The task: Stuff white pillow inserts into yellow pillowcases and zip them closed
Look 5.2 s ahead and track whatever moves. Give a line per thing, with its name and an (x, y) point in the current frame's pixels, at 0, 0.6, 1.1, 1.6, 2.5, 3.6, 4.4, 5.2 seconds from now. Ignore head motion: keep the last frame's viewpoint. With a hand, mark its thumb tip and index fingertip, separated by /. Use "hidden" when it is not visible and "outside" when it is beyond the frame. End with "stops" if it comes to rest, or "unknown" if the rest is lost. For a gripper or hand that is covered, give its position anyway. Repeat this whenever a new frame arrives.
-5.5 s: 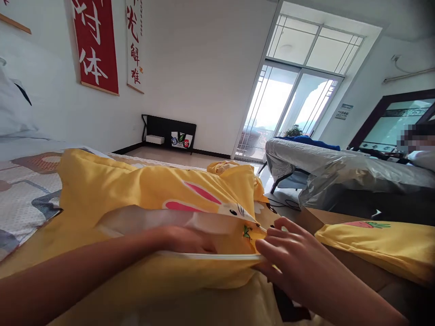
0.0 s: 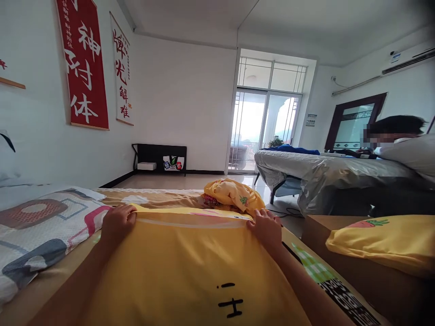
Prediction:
pillow in yellow rabbit-print pillowcase: (194, 267) (188, 257) (202, 256) (197, 257) (202, 259) (196, 259) (196, 260) (206, 261)
left hand: (133, 213)/(137, 213) (136, 237)/(137, 238) (185, 226)/(188, 219) (251, 239)/(245, 243) (256, 234)/(255, 233) (250, 234)/(251, 231) (249, 232)/(254, 230) (251, 229)/(248, 231)

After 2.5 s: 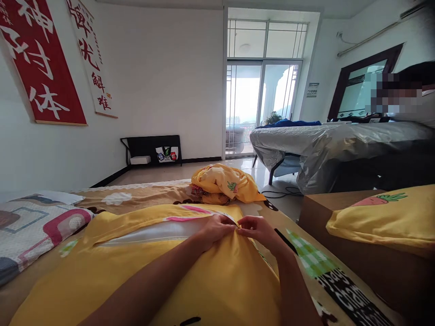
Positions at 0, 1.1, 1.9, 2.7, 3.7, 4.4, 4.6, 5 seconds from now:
pillow in yellow rabbit-print pillowcase: (170, 267) (162, 268) (161, 270) (170, 272) (185, 268) (176, 258) (180, 260) (181, 262)
left hand: (237, 229)/(237, 228) (232, 229)/(233, 226) (230, 227)/(236, 224) (230, 224)/(228, 226) (194, 221)/(192, 222) (199, 226)/(199, 225) (208, 226)/(204, 227) (197, 224)/(195, 224)
right hand: (236, 230)/(236, 227) (235, 224)/(233, 228) (237, 225)/(235, 226) (231, 227)/(234, 233) (234, 229)/(236, 234) (205, 216)/(202, 223) (210, 219)/(206, 227) (211, 214)/(208, 220)

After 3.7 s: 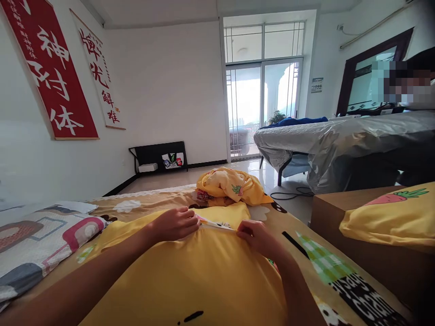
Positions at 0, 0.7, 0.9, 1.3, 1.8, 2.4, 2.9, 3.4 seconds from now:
pillow in yellow rabbit-print pillowcase: (190, 272) (182, 261) (185, 264) (186, 266) (175, 265) (155, 267) (148, 267) (157, 263)
left hand: (197, 225)/(196, 226) (202, 230)/(202, 229) (211, 230)/(208, 231) (200, 228)/(199, 228) (161, 231)/(166, 230) (103, 248)/(113, 244) (87, 254)/(95, 251) (109, 251)/(118, 246)
right hand: (238, 232)/(240, 238) (208, 220)/(205, 227) (213, 223)/(210, 231) (214, 218)/(212, 224) (213, 218)/(213, 224) (216, 216)/(218, 219) (216, 219)/(217, 219) (218, 227)/(217, 221)

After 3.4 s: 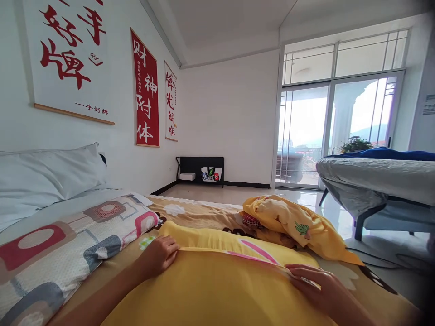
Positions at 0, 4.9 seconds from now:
pillow in yellow rabbit-print pillowcase: (217, 285) (220, 321)
left hand: (177, 251)/(183, 250) (216, 215)/(213, 209)
right hand: (291, 274)/(286, 265) (264, 227)/(264, 217)

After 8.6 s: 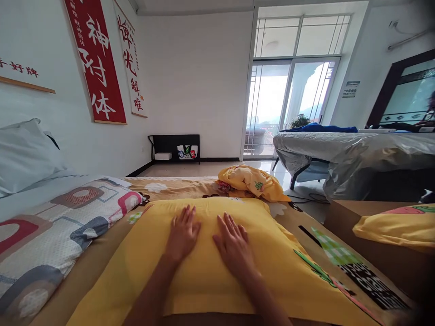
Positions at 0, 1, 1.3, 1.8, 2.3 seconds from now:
pillow in yellow rabbit-print pillowcase: (207, 258) (208, 259) (211, 256) (208, 258) (209, 246)
left hand: (194, 223)/(193, 209) (149, 219)/(154, 211) (203, 198)/(200, 198) (171, 206)/(168, 207) (156, 199)/(153, 200)
right hand: (217, 235)/(217, 216) (256, 206)/(256, 202) (211, 202)/(211, 199) (240, 208)/(241, 208) (255, 207)/(259, 205)

